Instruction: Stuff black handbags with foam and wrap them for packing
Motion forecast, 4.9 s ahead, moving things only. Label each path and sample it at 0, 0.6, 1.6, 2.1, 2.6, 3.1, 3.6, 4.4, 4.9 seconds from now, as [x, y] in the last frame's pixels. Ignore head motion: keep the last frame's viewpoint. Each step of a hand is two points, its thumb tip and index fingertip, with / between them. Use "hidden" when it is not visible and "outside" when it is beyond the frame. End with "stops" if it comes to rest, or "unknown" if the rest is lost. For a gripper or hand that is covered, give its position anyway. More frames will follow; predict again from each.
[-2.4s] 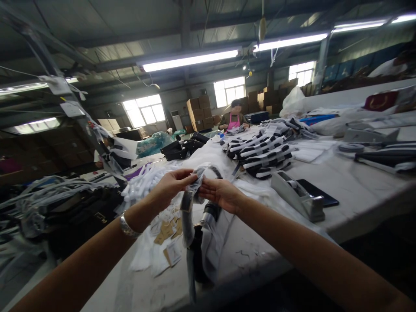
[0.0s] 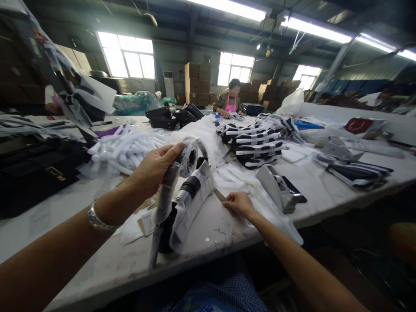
foam-wrapped black handbag: [185, 204] [184, 203] [182, 212] [182, 213] [183, 214] [180, 216] [181, 218] [184, 230] [193, 208]
brown cardboard strip: [220, 196] [240, 177] [190, 163] [188, 163] [180, 147] [185, 151] [188, 154] hidden hidden
left hand: [186, 144]/[187, 157] [188, 143]/[188, 157] [191, 149]/[190, 160] [192, 151]/[192, 154] [195, 155]/[186, 157] [196, 157]/[188, 161] [191, 159]/[189, 168] [194, 174]/[192, 151] [198, 162]/[190, 154]
right hand: [224, 203]/[226, 203] [237, 178]/[233, 178] [197, 163]/[196, 160] [196, 152]/[191, 158] [200, 152]/[195, 159] [199, 162]/[196, 161] [197, 158]/[198, 167] [199, 160]/[197, 163] [232, 169]/[229, 167]

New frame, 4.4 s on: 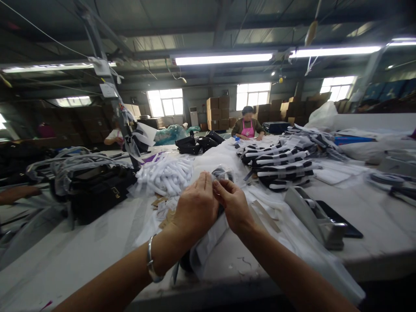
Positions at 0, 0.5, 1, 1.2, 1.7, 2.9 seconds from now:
foam-wrapped black handbag: [205, 243] [217, 222] [217, 219] [216, 219] [208, 219] [199, 229]
piece of clear tape: hidden hidden hidden [340, 224] [341, 236] [220, 194]
left hand: [213, 193]/[211, 174] [216, 183]/[210, 176] [214, 181]/[207, 174] [212, 182]/[206, 175] [213, 184]/[209, 176] [218, 191]/[216, 182]
right hand: [216, 181]/[216, 184] [249, 190]/[246, 188] [330, 206]/[329, 214] [348, 213]/[344, 217] [337, 237]/[345, 241] [218, 190]/[223, 203]

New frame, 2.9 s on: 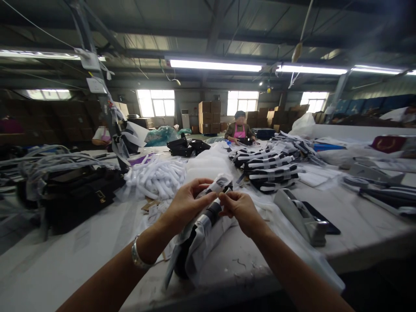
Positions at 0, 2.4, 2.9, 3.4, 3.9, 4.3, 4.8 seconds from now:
foam-wrapped black handbag: [203, 232] [201, 241] stops
brown hang tag with string: hidden [171, 234] [186, 202] [207, 215] [218, 216] [217, 222] [230, 215]
left hand: [219, 193]/[215, 184] [175, 214]/[172, 218] [176, 176]/[179, 178] [188, 173]/[191, 163] [224, 177]/[228, 167] [222, 178]/[224, 166] [219, 187]/[224, 179]

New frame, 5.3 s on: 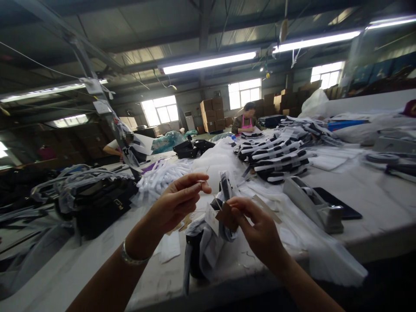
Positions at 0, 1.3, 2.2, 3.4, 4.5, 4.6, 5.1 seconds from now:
brown hang tag with string: [226, 218] [228, 251] [221, 253] [202, 217] [202, 215] [199, 216] [196, 216]
left hand: [201, 185]/[207, 178] [204, 217]/[206, 220] [200, 212]/[200, 216] [196, 204]/[197, 197] [197, 210]/[199, 194] [197, 209]/[200, 193] [198, 219]/[209, 198]
right hand: [233, 210]/[227, 203] [214, 229]/[219, 243] [204, 224]/[205, 234] [193, 211]/[195, 215] [204, 213]/[203, 208] [201, 212]/[203, 201] [198, 213]/[200, 188]

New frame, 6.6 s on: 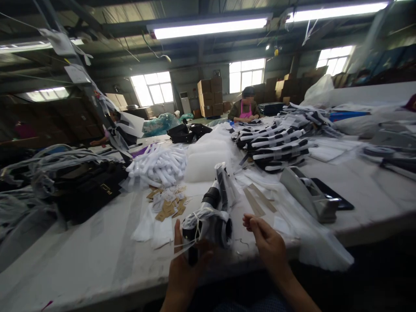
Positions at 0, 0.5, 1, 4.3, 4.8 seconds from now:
foam-wrapped black handbag: [208, 221] [203, 217] [210, 168] hidden hidden
black handbag with gold clasp: hidden hidden hidden [52, 195] [192, 219]
left hand: [207, 248]/[186, 224] [184, 226]/[182, 221] [199, 168]/[193, 166] [54, 169]/[53, 166] [159, 176]/[163, 176]
right hand: [250, 221]/[243, 216] [233, 224]/[225, 209] [237, 165]/[226, 161] unknown

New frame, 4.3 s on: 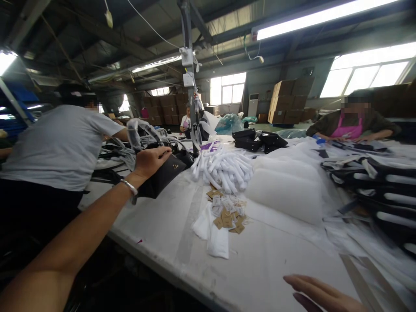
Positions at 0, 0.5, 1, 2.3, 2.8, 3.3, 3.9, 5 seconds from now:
black handbag with gold clasp: [162, 172] [290, 280] [301, 286] [284, 270] [282, 271] [281, 273] hidden hidden
left hand: [169, 154]/[168, 151] [266, 207]/[260, 203] [277, 235]/[275, 230] outside outside outside unknown

